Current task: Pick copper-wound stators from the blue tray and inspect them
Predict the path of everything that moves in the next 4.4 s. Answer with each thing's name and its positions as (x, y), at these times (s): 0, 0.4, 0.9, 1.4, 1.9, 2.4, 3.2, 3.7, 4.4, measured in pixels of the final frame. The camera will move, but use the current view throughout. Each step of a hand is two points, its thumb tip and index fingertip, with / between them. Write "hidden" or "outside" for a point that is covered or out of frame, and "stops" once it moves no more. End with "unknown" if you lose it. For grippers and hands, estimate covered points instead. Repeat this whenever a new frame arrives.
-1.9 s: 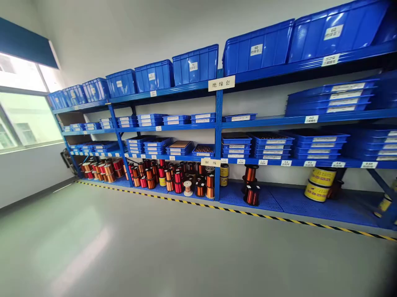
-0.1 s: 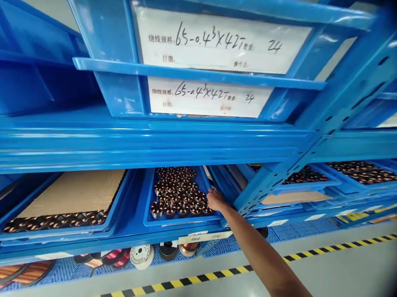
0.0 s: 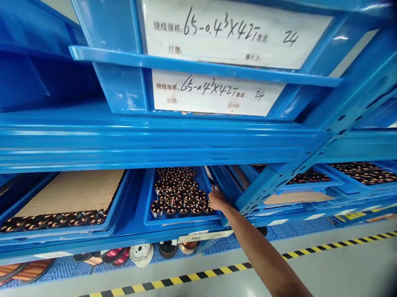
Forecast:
copper-wound steel stator: (210, 205) (210, 205) (186, 210) outside outside outside outside outside outside
right hand: (207, 202)/(208, 197) (206, 201)/(208, 198) (199, 206)/(189, 198) (153, 281)/(112, 289) outside outside outside unknown

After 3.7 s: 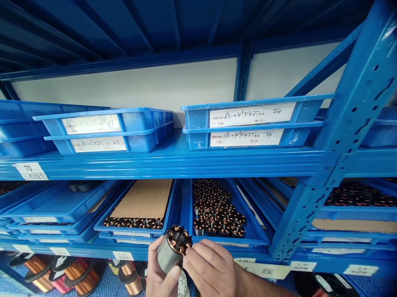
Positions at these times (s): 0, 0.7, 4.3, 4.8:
copper-wound steel stator: (173, 249) (168, 251) (248, 226) (248, 231)
left hand: (174, 264)/(163, 239) (156, 258)/(168, 247) unknown
right hand: (195, 273)/(185, 262) (184, 264)/(181, 248) (252, 233)/(251, 232) (199, 233)/(199, 229)

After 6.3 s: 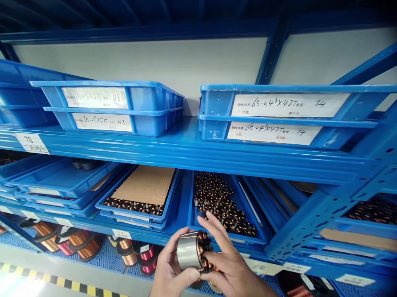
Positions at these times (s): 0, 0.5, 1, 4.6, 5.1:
copper-wound steel stator: (192, 252) (192, 254) (193, 254) (198, 219) (198, 219)
left hand: (195, 272)/(187, 230) (200, 289)/(185, 231) (186, 273)/(189, 231) unknown

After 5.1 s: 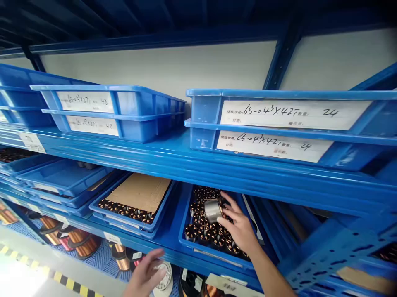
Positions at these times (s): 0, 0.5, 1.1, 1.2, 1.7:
copper-wound steel stator: (214, 210) (185, 273) (167, 279) stops
left hand: (173, 259)/(169, 245) (176, 296)/(186, 252) (161, 264)/(182, 280) (161, 264)/(183, 281) (163, 266)/(183, 279)
right hand: (219, 215)/(215, 209) outside/(190, 293) outside/(170, 275) (176, 295)/(171, 274) (181, 289)/(173, 267)

